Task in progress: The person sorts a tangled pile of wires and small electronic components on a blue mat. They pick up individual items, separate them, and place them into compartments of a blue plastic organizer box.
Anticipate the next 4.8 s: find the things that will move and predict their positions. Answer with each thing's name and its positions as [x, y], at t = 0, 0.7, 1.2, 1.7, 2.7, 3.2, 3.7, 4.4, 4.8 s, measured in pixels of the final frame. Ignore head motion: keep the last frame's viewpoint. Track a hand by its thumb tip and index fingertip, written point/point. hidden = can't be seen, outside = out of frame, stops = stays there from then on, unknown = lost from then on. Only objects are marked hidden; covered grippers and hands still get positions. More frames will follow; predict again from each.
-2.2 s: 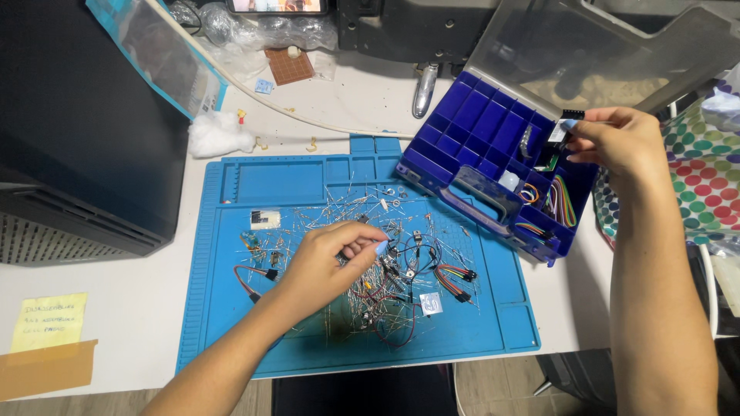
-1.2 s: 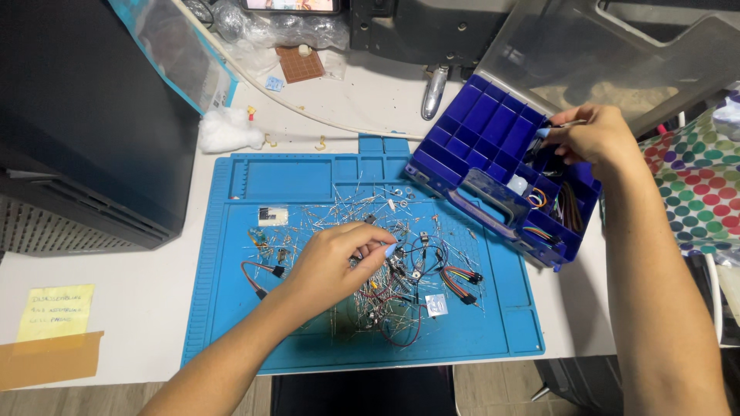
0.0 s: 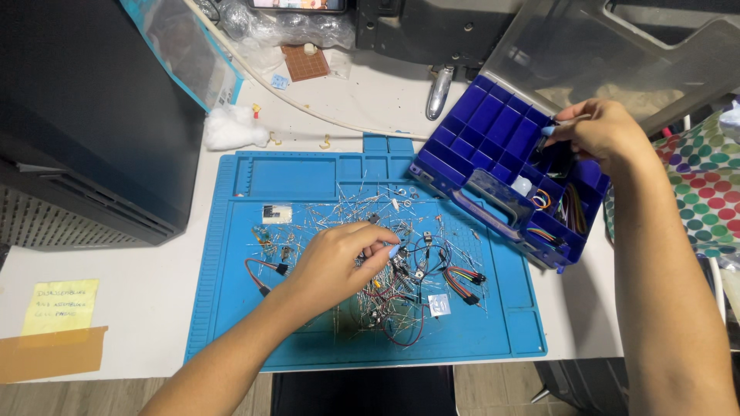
left hand: [388, 251]/[396, 245] [388, 253]/[397, 243] [389, 254]/[398, 244] [391, 255]/[398, 246] [389, 250]/[396, 242] [312, 180]/[314, 177] [230, 156]/[256, 168] [245, 168]/[250, 156] [284, 227]/[267, 200]
right hand: [554, 131]/[559, 120] [556, 133]/[560, 123] [554, 143]/[552, 132] [544, 145]/[548, 139] [540, 147]/[540, 141] [555, 128]/[553, 119] [474, 161]/[458, 176] [512, 161]/[482, 167] [495, 163]/[471, 177]

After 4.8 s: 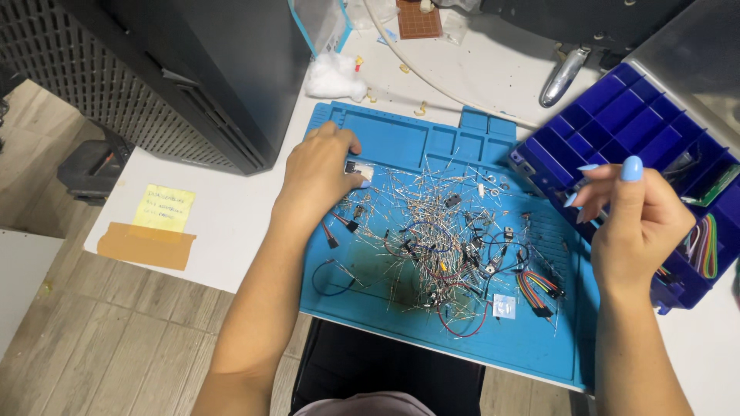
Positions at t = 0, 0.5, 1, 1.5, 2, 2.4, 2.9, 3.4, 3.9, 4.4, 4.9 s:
small white packet with black chips: [360, 171] [371, 174] [384, 178] [383, 181] [402, 181] [454, 216] [484, 208] [488, 206] [485, 202] [490, 213] [481, 245]
left hand: [364, 184]/[354, 153] [368, 187]/[361, 160] [381, 189]/[377, 180] [380, 188]/[371, 170] [412, 190]/[398, 188] [454, 201]/[454, 213] [465, 207]/[476, 177] [470, 216]/[490, 191] [464, 198]/[474, 208] [472, 210]/[486, 204] [475, 231]/[486, 238]
right hand: [634, 164]/[591, 175] [621, 165]/[582, 177] [610, 166]/[572, 181] [609, 165]/[570, 181] [593, 170]/[559, 185] [492, 217]/[484, 201] [498, 214]/[495, 201] [494, 221]/[498, 181] [501, 212]/[492, 204] [504, 208]/[482, 210] [485, 244]/[477, 223]

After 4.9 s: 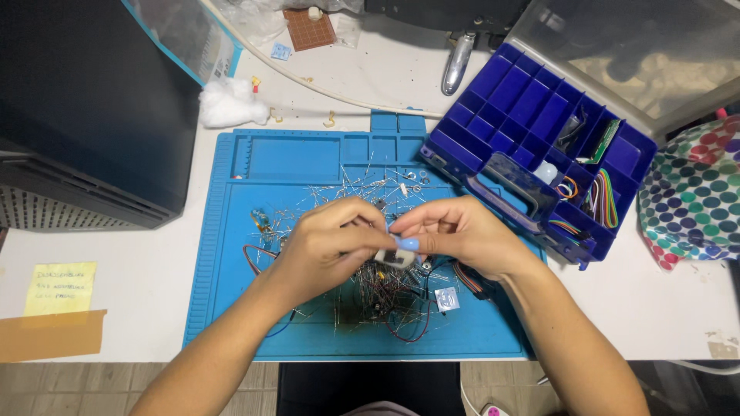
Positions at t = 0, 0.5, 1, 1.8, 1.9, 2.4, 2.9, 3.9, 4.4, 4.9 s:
small white packet with black chips: [395, 254] [395, 226] [430, 188] [484, 135] [486, 130] [456, 142] [460, 145] [462, 213] [491, 265] [535, 222]
left hand: [386, 241]/[396, 247] [374, 226]/[381, 220] [208, 148]/[229, 143] [179, 144]/[213, 160] [204, 143]/[235, 161] [235, 146]/[257, 164] [266, 143]/[281, 161] [380, 220]/[384, 216] [488, 262]/[493, 250] [522, 210]/[532, 201]
right hand: [404, 248]/[393, 229] [404, 224]/[401, 205] [443, 192]/[444, 179] [495, 131]/[500, 124] [500, 126]/[502, 120] [468, 136]/[465, 135] [473, 145]/[466, 135] [477, 211]/[473, 188] [503, 261]/[509, 253] [590, 239]/[589, 229]

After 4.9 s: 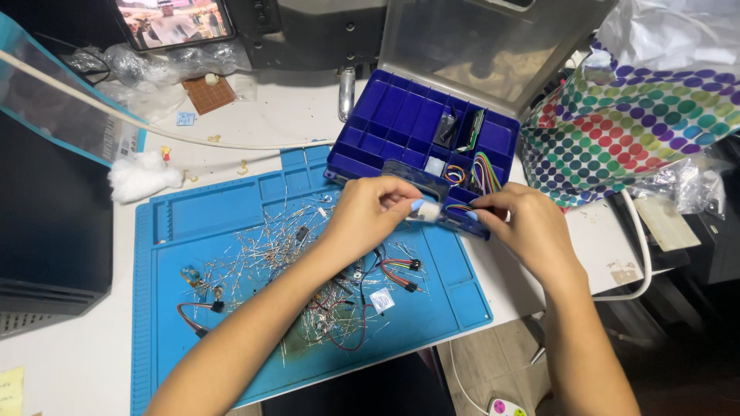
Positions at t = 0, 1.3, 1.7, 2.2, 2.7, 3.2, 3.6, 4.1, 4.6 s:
small white packet with black chips: [427, 211] [474, 213] [470, 208] [464, 211] [466, 214] [458, 213] stops
small bundle of multicolored jumper wires: [460, 209] [498, 207] [483, 213] [471, 216] [476, 213] [464, 209] stops
left hand: [413, 204]/[419, 195] [460, 205]/[465, 206] [449, 202]/[455, 201] [456, 215]/[464, 202] [450, 201]/[447, 210] [411, 206]/[422, 201] [294, 217]/[306, 207] [231, 244]/[235, 232] [232, 259]/[238, 248]
right hand: [478, 214]/[475, 206] [513, 204]/[511, 205] [488, 209]/[489, 206] [480, 218]/[484, 212] [488, 220]/[481, 216] [478, 212]/[475, 215] [377, 232]/[373, 230] [325, 243]/[320, 244] [340, 220]/[332, 220]

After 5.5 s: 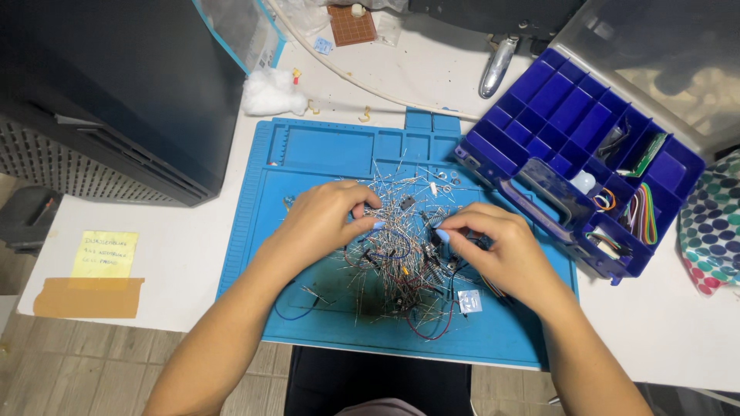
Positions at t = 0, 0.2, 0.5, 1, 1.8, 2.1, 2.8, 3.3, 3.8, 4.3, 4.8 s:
single blue jumper wire: [387, 233] [387, 233] [387, 233] [387, 233] [387, 233] [387, 233] [389, 238] [417, 228] [425, 197] [429, 168] [455, 224]
left hand: [370, 223]/[375, 210] [376, 230]/[379, 213] [374, 234]/[377, 216] [368, 227]/[371, 215] [371, 224]/[371, 223] [376, 249]/[377, 235] [376, 237]/[374, 235] [399, 225]/[407, 217] [406, 183]/[415, 168] [391, 168]/[401, 155] [440, 215]/[452, 199]
right hand: [447, 232]/[437, 227] [446, 237]/[434, 232] [443, 238]/[434, 235] [446, 239]/[438, 236] [445, 242]/[435, 237] [444, 247]/[432, 239] [433, 244]/[424, 241] [430, 240]/[427, 243] [450, 217]/[444, 225] [448, 199]/[439, 191] [433, 221]/[423, 223]

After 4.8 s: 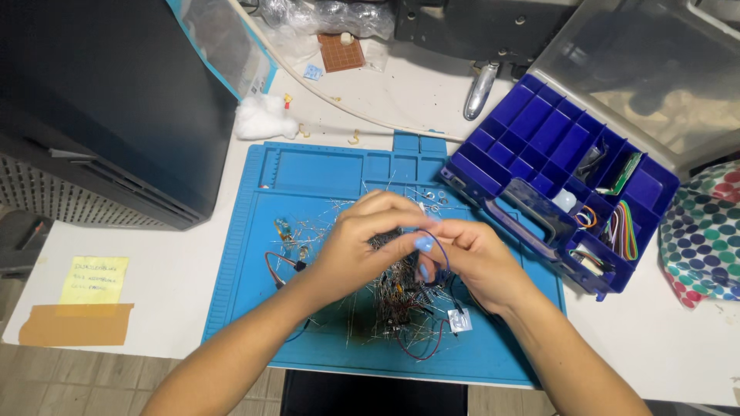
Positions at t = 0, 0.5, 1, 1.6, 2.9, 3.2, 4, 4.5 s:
single blue jumper wire: [441, 245] [433, 219] [454, 204] [453, 227] [453, 232] [433, 225] [392, 274] [434, 245]
left hand: [425, 238]/[436, 222] [397, 210]/[407, 199] [416, 243]/[427, 214] [426, 240]/[432, 220] [443, 270]/[436, 246] [441, 267]/[454, 275] [417, 284]/[395, 321] [404, 227]/[418, 249]
right hand: [420, 242]/[410, 244] [443, 244]/[427, 238] [515, 190]/[499, 191] [483, 208]/[472, 211] [480, 221]/[471, 212] [448, 240]/[451, 233] [430, 274]/[425, 271] [440, 261]/[439, 262]

